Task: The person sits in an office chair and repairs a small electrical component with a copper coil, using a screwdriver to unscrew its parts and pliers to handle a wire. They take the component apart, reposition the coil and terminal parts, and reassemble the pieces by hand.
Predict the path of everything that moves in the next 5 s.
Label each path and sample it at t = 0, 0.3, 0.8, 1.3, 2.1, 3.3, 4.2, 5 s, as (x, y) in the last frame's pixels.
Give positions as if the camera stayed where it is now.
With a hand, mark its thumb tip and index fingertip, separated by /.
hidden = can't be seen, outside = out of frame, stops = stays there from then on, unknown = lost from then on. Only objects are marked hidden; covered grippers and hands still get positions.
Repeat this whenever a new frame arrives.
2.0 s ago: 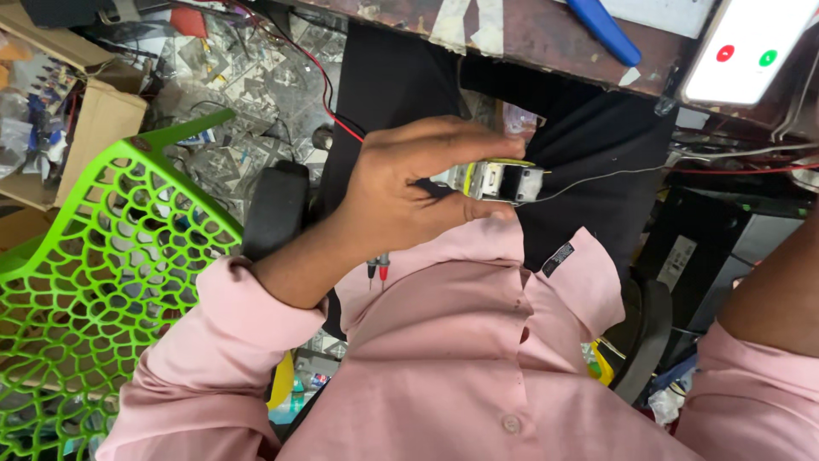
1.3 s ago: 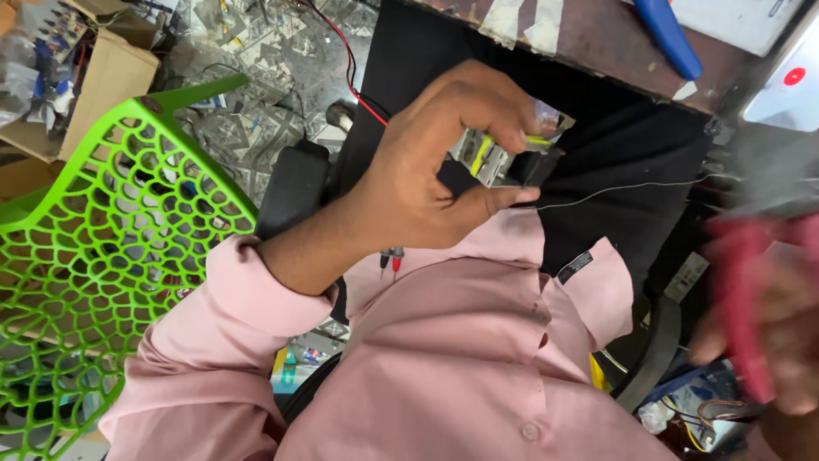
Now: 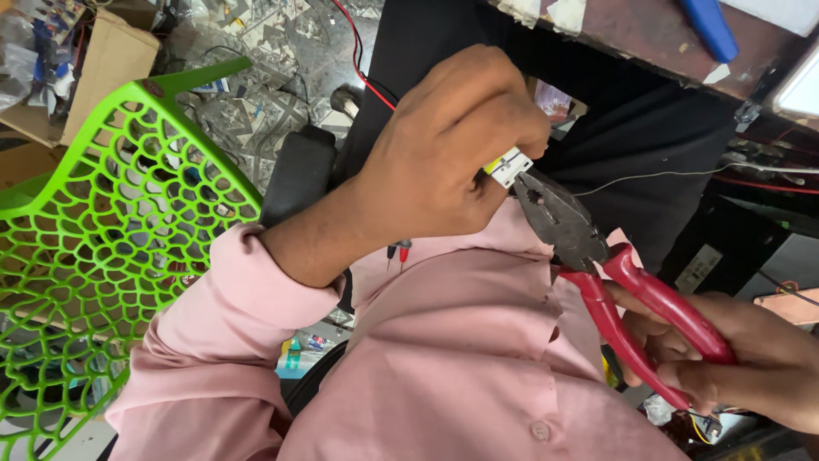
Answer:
metal switch body with yellow tape: (508, 164) (507, 169) (511, 188) (498, 166) (479, 132) (496, 171) hidden hidden
left hand: (509, 147)/(528, 140) (505, 144)/(530, 140) (525, 150)/(531, 151) (521, 169)/(534, 168) (501, 127)/(498, 110) (492, 154)/(511, 151) (503, 187)/(520, 177) (498, 163)/(511, 157)
right hand: (691, 391)/(610, 297) (658, 381)/(601, 290) (634, 355)/(584, 291) (626, 356)/(615, 337) (645, 364)/(600, 302) (687, 393)/(610, 292) (637, 337)/(609, 319) (619, 328)/(607, 315)

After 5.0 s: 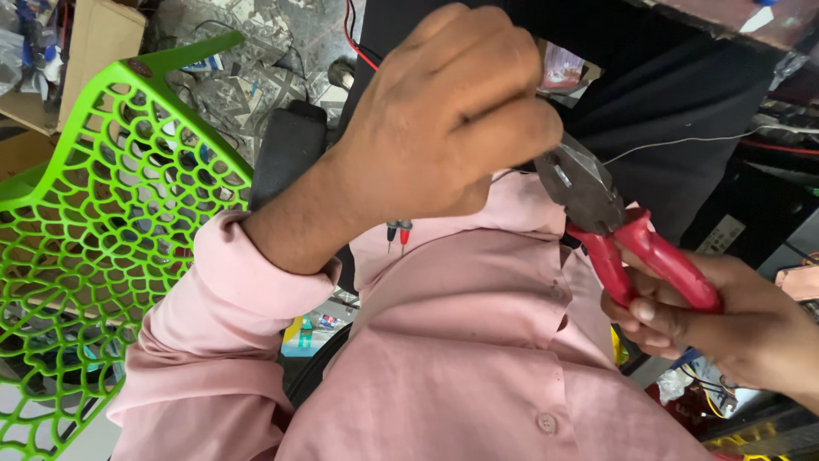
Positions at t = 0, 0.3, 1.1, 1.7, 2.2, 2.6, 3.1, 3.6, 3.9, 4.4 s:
metal switch body with yellow tape: hidden (450, 68) (522, 33) (551, 78) (547, 77) (542, 139) (549, 148) (548, 161) (543, 170) (527, 178)
red-handled pliers: (609, 230) (619, 213) hidden hidden hidden hidden hidden hidden hidden hidden
metal cap with copper coil and wire: hidden hidden hidden hidden (474, 310) (608, 153) (609, 163) (595, 173) (587, 179) (571, 196)
left hand: (505, 131)/(521, 123) (508, 54)/(490, 39) (560, 69)/(524, 51) (563, 140)/(551, 45) (561, 142)/(552, 50) (557, 201)/(571, 113) (570, 206)/(584, 117) (564, 215)/(579, 134) (556, 218)/(563, 147) (547, 217)/(545, 153)
right hand: (637, 309)/(624, 295) (661, 303)/(634, 256) unknown

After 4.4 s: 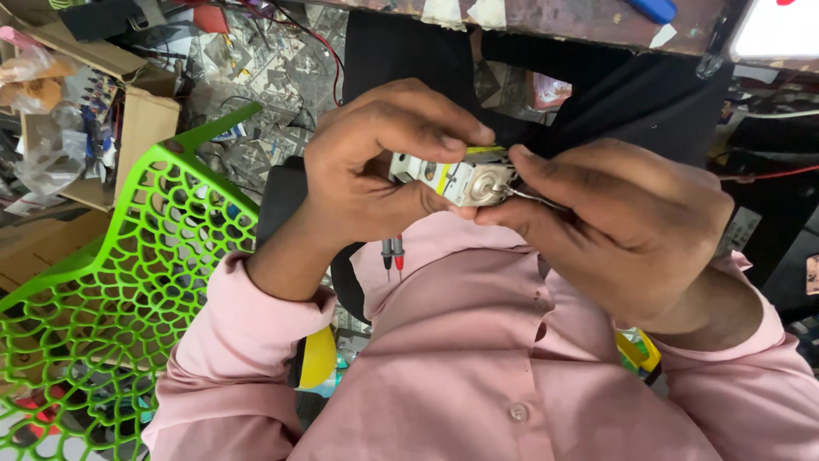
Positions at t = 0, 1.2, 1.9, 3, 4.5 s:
metal switch body with yellow tape: (444, 174) (453, 158) (468, 151) (462, 152) (440, 156)
metal cap with copper coil and wire: (486, 184) (475, 178) (482, 181) (472, 179) (464, 160)
left hand: (471, 206)/(451, 150) (471, 189)/(447, 136) (471, 175)/(444, 148) (472, 182)/(446, 139) (477, 183)/(473, 121)
right hand: (489, 207)/(525, 149) (511, 197)/(529, 149) (527, 198)/(532, 150) (511, 198)/(521, 150) (492, 179)/(512, 127)

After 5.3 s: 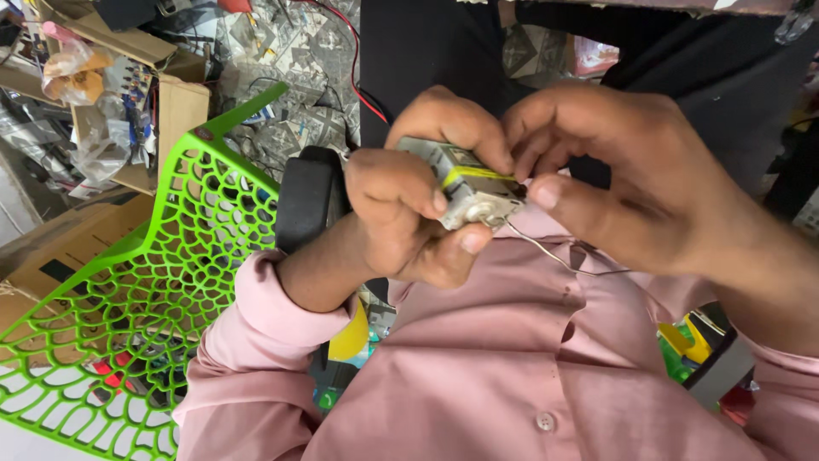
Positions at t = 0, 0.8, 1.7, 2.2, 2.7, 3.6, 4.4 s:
metal switch body with yellow tape: (458, 177) (482, 193) (473, 221) (497, 198) (516, 181) (483, 186) (479, 228)
metal cap with copper coil and wire: (484, 210) (507, 224) (506, 229) (524, 210) (539, 191) (512, 212) (514, 252)
left hand: (495, 232)/(430, 186) (516, 249)/(460, 198) (515, 242)/(509, 198) (523, 229)/(538, 183) (547, 224)/(534, 150) (515, 241)/(515, 172) (504, 262)/(518, 214)
right hand: (527, 200)/(505, 138) (544, 240)/(520, 201) (547, 241)/(523, 208) (560, 226)/(535, 191) (578, 195)/(528, 175) (553, 225)/(532, 187) (531, 251)/(524, 189)

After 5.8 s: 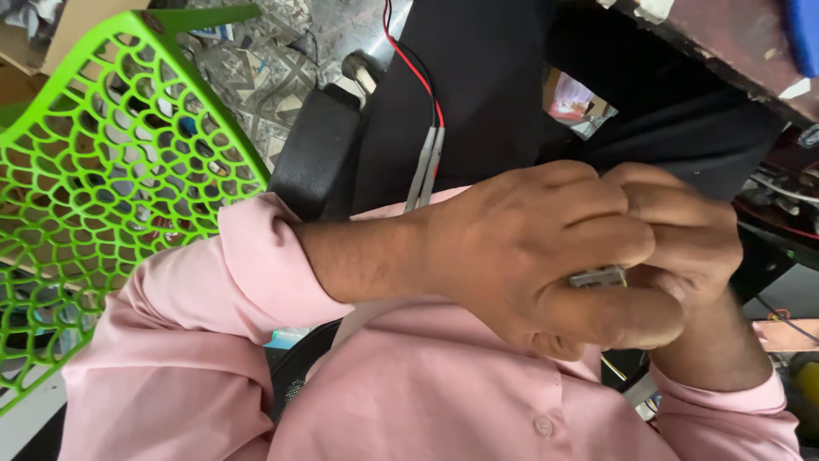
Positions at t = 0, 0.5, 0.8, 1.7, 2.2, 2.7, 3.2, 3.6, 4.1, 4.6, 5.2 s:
metal switch body with yellow tape: (596, 277) (605, 298) (605, 289) (599, 216) (598, 217) (596, 214) (594, 215) (598, 218) (603, 224) (601, 221) (614, 232)
metal cap with copper coil and wire: hidden hidden hidden (623, 266) (622, 254) (694, 245) (769, 236) (752, 157) (709, 186) (707, 195) (706, 197)
left hand: (592, 319)/(655, 320) (621, 319)/(683, 333) (611, 306)/(665, 322) (608, 263)/(645, 224) (596, 259)/(636, 213) (593, 236)/(647, 229) (576, 201)/(656, 237) (593, 203)/(657, 245) (581, 219)/(632, 249) (584, 217)/(637, 245) (598, 233)/(639, 258)
right hand: (598, 286)/(582, 237) (593, 280)/(586, 234) (587, 292)/(577, 232) (616, 267)/(634, 269) (612, 261)/(628, 268) (614, 285)/(626, 284) (681, 259)/(695, 261) (616, 268)/(677, 220) (608, 270)/(619, 198) (604, 271)/(616, 210) (620, 244)/(625, 218)

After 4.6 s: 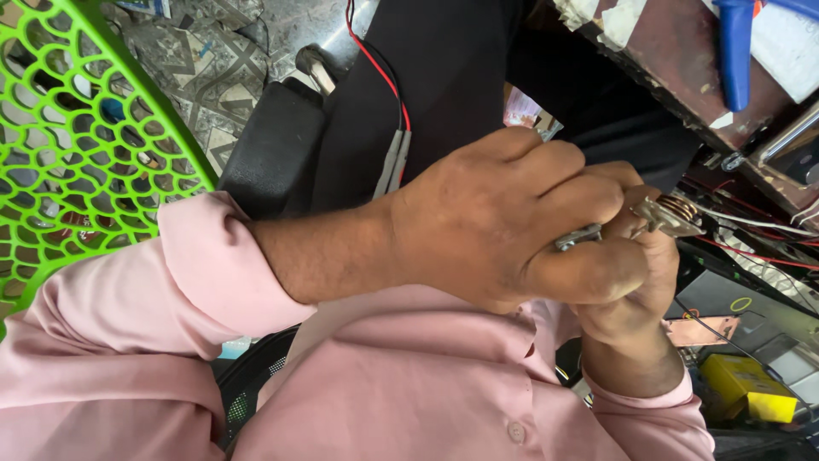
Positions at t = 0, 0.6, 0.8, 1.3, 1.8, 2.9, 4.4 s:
metal switch body with yellow tape: (578, 237) (586, 246) (596, 253) (590, 247) (593, 253) (663, 248) (635, 252)
metal cap with copper coil and wire: (669, 215) (664, 216) (670, 217) (663, 220) (670, 222) (809, 294) (757, 245)
left hand: (563, 232)/(619, 263) (575, 248)/(616, 273) (578, 243)/(615, 270) (577, 234)/(612, 259) (584, 212)/(611, 262) (613, 266)/(626, 250) (580, 241)/(559, 261)
right hand: (578, 283)/(587, 226) (589, 257)/(592, 233) (581, 261)/(589, 241) (577, 251)/(582, 232) (576, 237)/(592, 239) (687, 270)/(692, 270) (609, 278)/(657, 248)

